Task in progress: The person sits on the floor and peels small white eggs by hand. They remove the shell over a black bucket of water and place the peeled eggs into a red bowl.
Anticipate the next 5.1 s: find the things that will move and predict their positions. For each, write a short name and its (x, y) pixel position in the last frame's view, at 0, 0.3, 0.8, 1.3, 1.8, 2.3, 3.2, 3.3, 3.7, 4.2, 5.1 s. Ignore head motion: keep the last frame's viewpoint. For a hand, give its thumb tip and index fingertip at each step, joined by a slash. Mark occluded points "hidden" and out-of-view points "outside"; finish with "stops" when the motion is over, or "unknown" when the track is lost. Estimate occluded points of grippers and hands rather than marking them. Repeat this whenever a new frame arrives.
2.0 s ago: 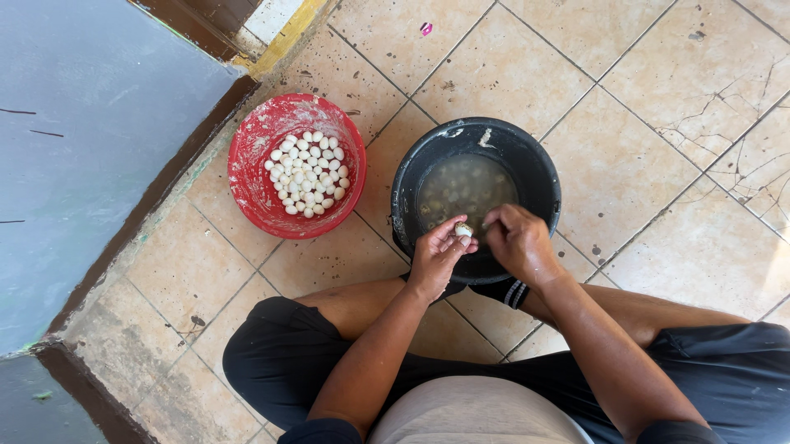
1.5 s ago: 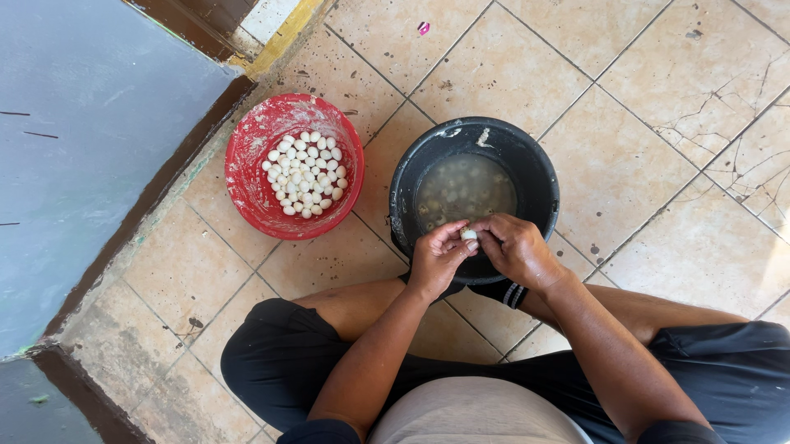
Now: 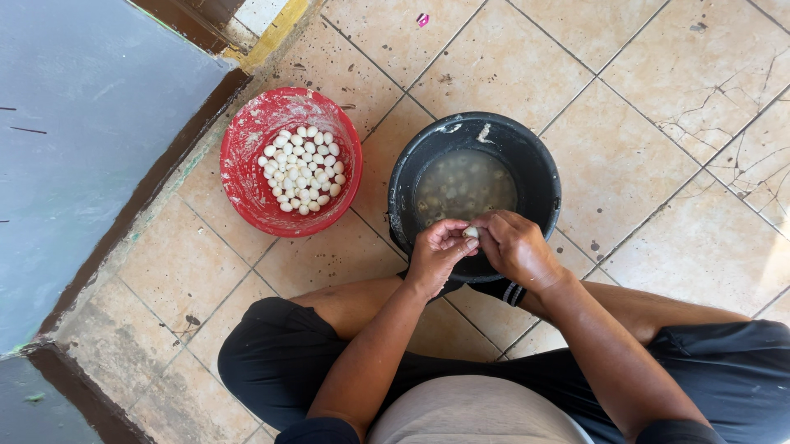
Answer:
small quail egg: (470, 232) (472, 230) (469, 233) (462, 227) (469, 228) (465, 226) (473, 227) (475, 229) (382, 187) hidden hidden
left hand: (471, 241)/(470, 227) (469, 238)/(472, 226) (469, 233)/(475, 223) (457, 226)/(457, 219) (459, 226)/(465, 218) (469, 234)/(471, 213) (472, 236)/(481, 214) (475, 233)/(485, 216) (373, 186)/(382, 181) (356, 205)/(369, 192) (489, 223)/(486, 185)
right hand: (480, 230)/(479, 225) (485, 222)/(485, 217) (484, 224)/(481, 221) (471, 238)/(472, 224) (481, 228)/(484, 220) (499, 217)/(496, 213) (491, 224)/(493, 219) (498, 224)/(499, 219) (497, 232)/(498, 223) (494, 189)/(490, 181) (479, 245)/(475, 236)

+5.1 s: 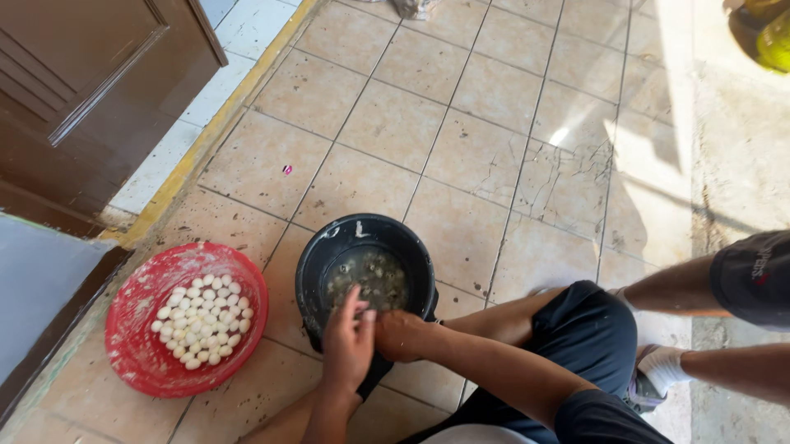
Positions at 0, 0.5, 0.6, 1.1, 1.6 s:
small quail egg: hidden hidden hidden (364, 326) (364, 306)
left hand: (371, 310)/(358, 283) (437, 287)/(430, 279) (410, 291)/(403, 292) (361, 330)/(355, 312) (365, 309)/(362, 294)
right hand: (379, 345)/(374, 339) (375, 342)/(369, 340) (380, 342)/(376, 341) (369, 321)/(361, 315) (374, 310)/(369, 302)

